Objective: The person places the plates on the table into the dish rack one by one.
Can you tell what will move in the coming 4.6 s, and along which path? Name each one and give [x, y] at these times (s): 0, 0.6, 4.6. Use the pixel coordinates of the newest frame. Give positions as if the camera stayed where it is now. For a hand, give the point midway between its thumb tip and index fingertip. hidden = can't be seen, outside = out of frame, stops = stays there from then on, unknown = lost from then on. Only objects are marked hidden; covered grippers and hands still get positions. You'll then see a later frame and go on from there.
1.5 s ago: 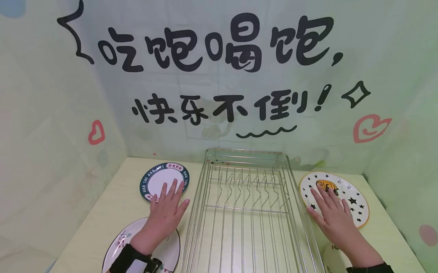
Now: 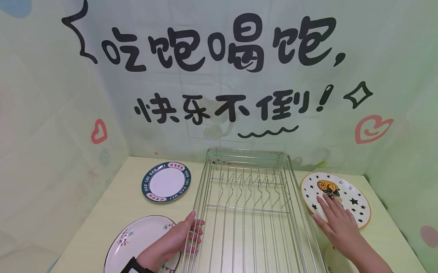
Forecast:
right hand: [309, 202] [319, 208] unknown

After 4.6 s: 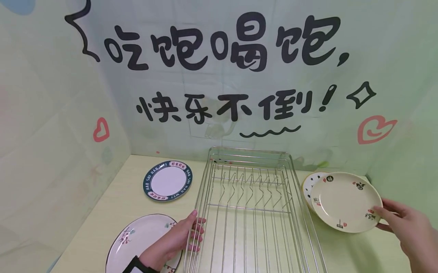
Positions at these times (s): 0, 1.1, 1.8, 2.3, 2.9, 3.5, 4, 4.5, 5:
small cream plate with printed motifs: hidden [321, 173] [309, 178] [306, 179] [298, 180] [291, 181] [289, 184] [284, 188] [283, 189]

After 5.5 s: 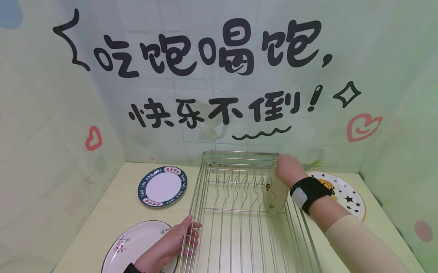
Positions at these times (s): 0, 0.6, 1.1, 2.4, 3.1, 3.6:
left hand: [195, 217] [195, 217] [195, 217] [195, 217] [195, 217] [183, 214]
right hand: [276, 167] [275, 169] [295, 173] [290, 217] [285, 220] [285, 220]

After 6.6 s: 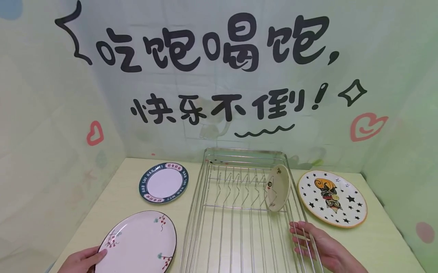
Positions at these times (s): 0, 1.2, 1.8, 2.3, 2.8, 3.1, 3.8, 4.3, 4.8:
large white dark-rimmed plate with berry pattern: hidden [135, 235] [140, 230] [143, 227] [151, 224] [155, 222] [163, 220] [179, 219] [190, 220]

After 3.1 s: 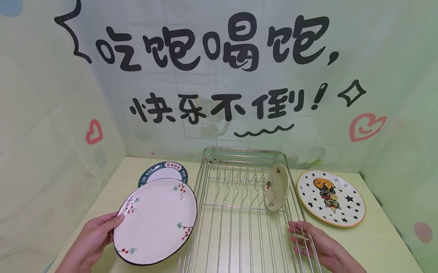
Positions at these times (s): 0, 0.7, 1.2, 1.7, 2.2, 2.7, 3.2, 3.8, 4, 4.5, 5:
large white dark-rimmed plate with berry pattern: [155, 221] [162, 219] [179, 218] [189, 220] [201, 219] [211, 218] [218, 221] [223, 224] stops
left hand: [128, 211] [136, 206] [150, 202] [159, 200] [170, 198] [179, 197] [187, 199] [191, 203] stops
right hand: [286, 219] [286, 219] [286, 219] [286, 219] [286, 219] [285, 219] [285, 219] [286, 218] [292, 215] [303, 203] [268, 211]

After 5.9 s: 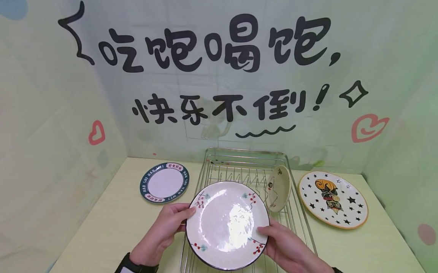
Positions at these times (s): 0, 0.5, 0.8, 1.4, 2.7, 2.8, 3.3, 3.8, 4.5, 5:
large white dark-rimmed plate with berry pattern: [227, 225] [228, 223] [228, 225] [233, 228] [246, 229] [247, 228] [248, 228] [259, 219] [277, 196] [284, 176]
left hand: [195, 204] [194, 205] [195, 206] [196, 209] [186, 212] [188, 214] [196, 219] stops
right hand: [250, 216] [254, 214] [255, 215] [260, 218] [270, 220] [272, 220] [274, 217] [283, 211] [299, 185] [302, 165]

